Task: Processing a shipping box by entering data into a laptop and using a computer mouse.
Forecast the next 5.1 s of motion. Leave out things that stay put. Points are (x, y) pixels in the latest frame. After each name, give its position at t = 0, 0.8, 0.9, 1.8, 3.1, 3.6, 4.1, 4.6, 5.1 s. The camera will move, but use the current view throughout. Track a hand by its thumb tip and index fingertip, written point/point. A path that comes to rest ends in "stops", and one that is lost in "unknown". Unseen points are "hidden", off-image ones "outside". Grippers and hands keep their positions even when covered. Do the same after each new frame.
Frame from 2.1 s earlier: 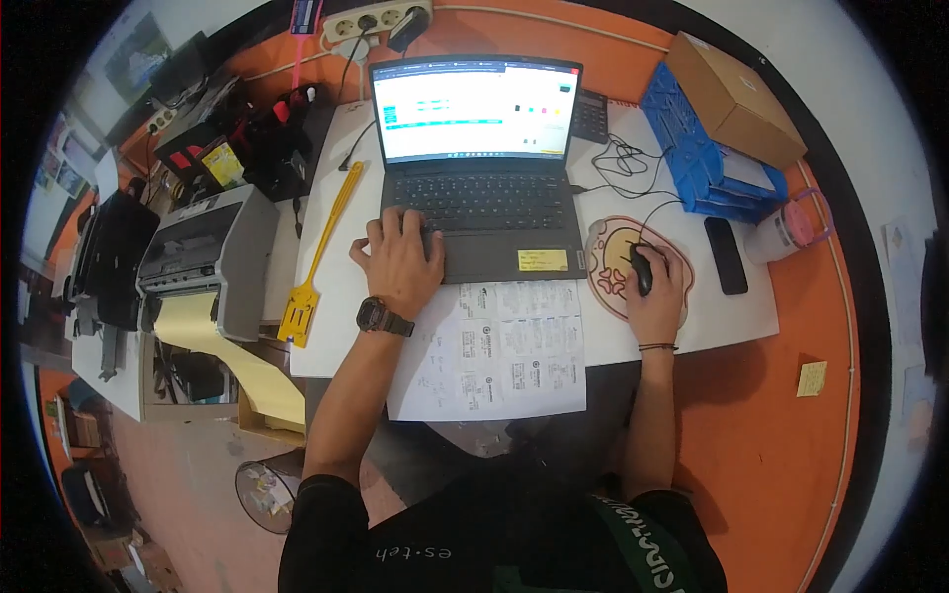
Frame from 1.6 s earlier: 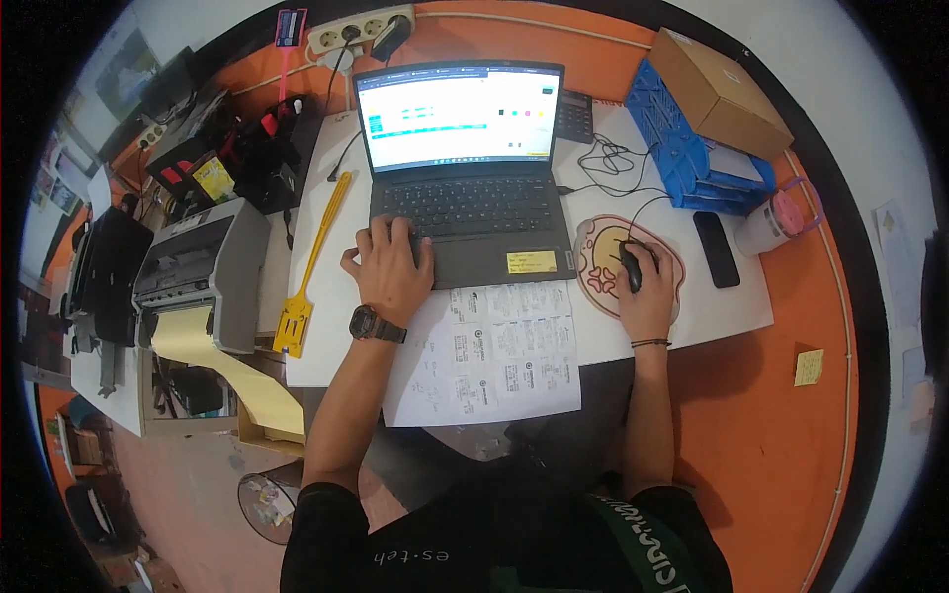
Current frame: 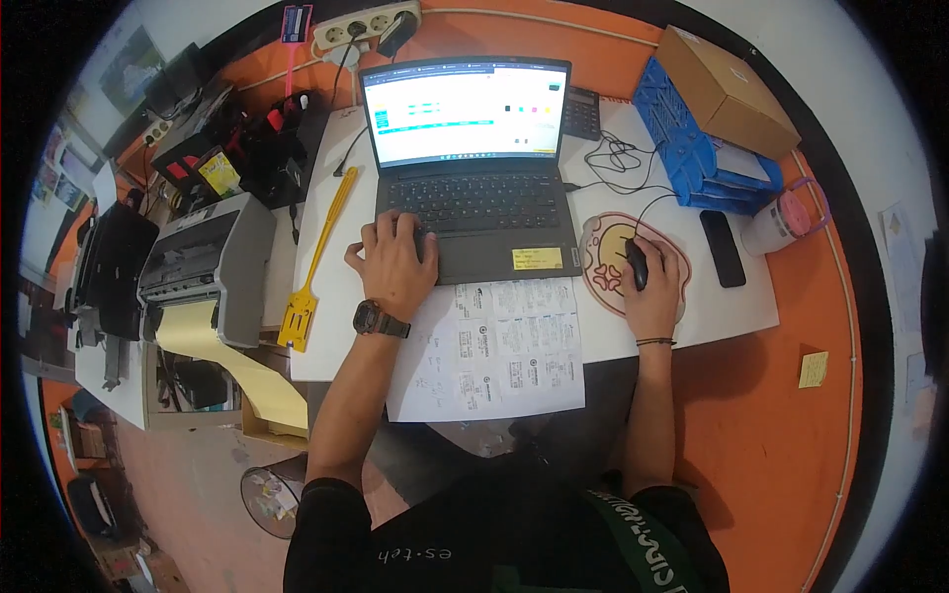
left hand: (426, 240)/(413, 226) (426, 240)/(412, 225) (426, 240)/(413, 225) (425, 240)/(411, 226) (422, 236)/(410, 227) (424, 235)/(412, 226) (420, 232)/(411, 226) outside/(203, 583) outside/(212, 578)

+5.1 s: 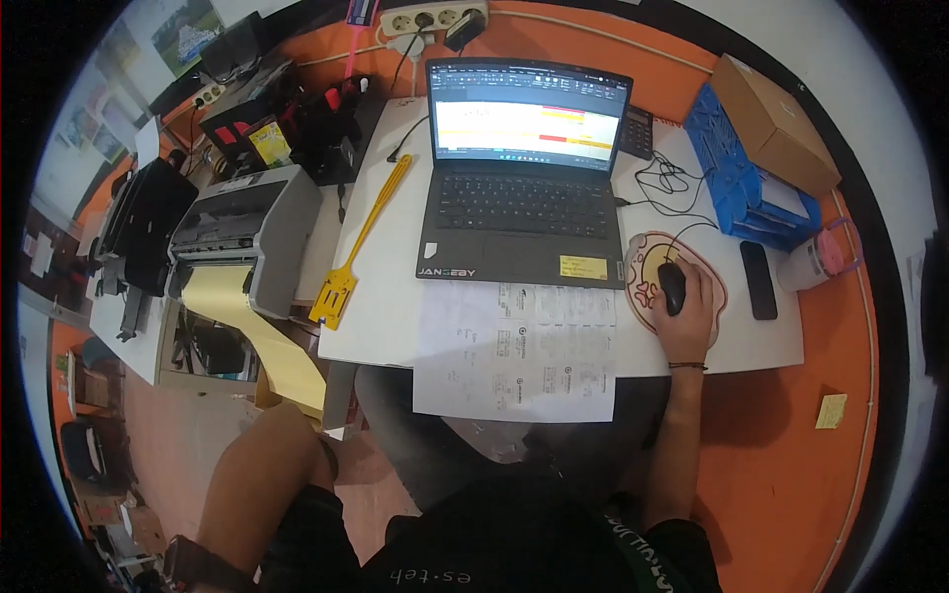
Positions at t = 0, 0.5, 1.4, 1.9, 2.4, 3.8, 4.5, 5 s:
brown cardboard box: (773, 126) (773, 126) (773, 126) (773, 126) (773, 126) (773, 126) (778, 109) (763, 108)
left hand: (213, 564)/(196, 542) (491, 287)/(481, 214) (518, 258)/(497, 197) (502, 227)/(471, 199) (500, 232)/(472, 209) (475, 225)/(453, 206) (454, 212)/(441, 196) (456, 210)/(442, 196)
right hand: (664, 295)/(681, 263) (664, 291)/(682, 261) (668, 293)/(682, 265) (669, 294)/(682, 266) (668, 294)/(682, 267) (761, 231)/(772, 210) (810, 121)/(817, 131) (776, 167)/(777, 148)

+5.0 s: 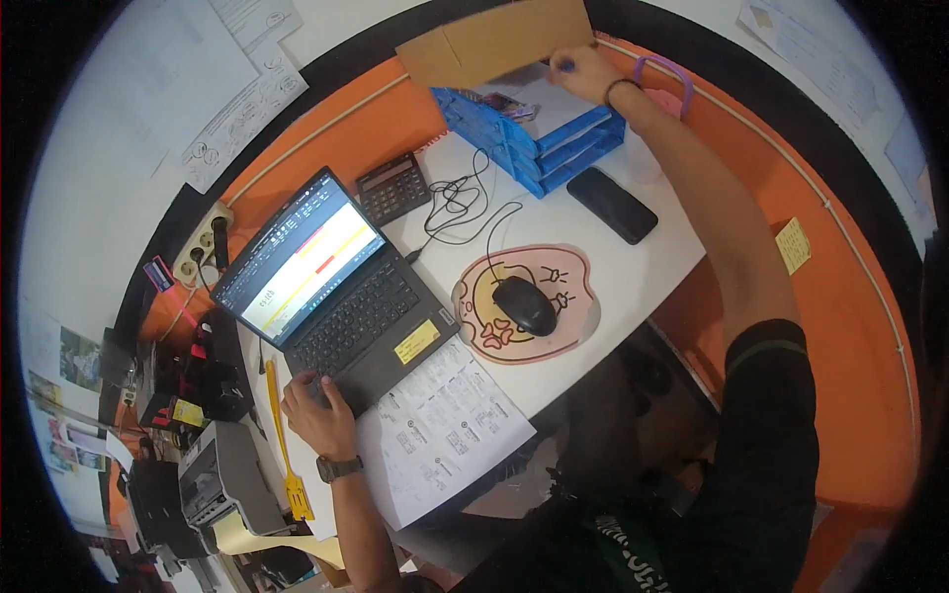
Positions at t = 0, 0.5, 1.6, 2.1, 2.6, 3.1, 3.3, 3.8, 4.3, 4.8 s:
brown cardboard box: (497, 42) (485, 70) (449, 124) stops
left hand: (324, 379)/(308, 375) (322, 382)/(306, 378) (483, 137)/(412, 105) (471, 245)/(444, 212) (345, 376)/(324, 364) (358, 379)/(336, 370) (358, 378)/(336, 372) (361, 376)/(339, 367) (356, 375)/(335, 368) (342, 370)/(326, 365)
right hand: (554, 78)/(543, 60) (571, 126)/(530, 105) (549, 42)/(532, 36) (535, 253)/(523, 211) (528, 296)/(512, 264) (527, 300)/(514, 277) (526, 301)/(513, 280) (524, 301)/(512, 280) (527, 297)/(514, 276) (425, 333)/(416, 315)

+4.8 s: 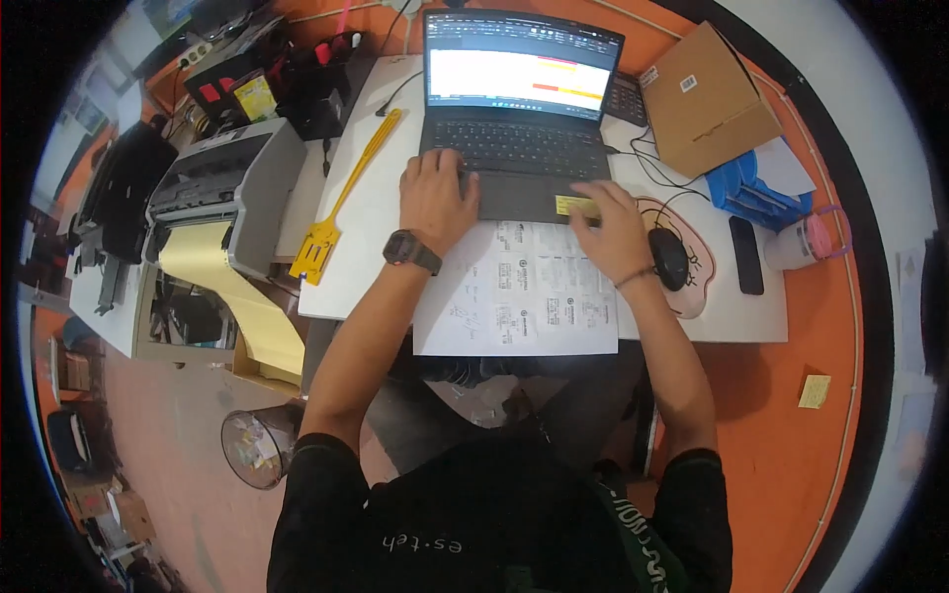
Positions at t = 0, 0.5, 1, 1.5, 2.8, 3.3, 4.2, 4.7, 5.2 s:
left hand: (469, 176)/(455, 160) (479, 173)/(459, 160) (487, 187)/(462, 165) (478, 176)/(453, 161) stops
right hand: (576, 210)/(578, 191) (579, 196)/(584, 178) (574, 200)/(579, 180) (569, 194)/(578, 172) stops

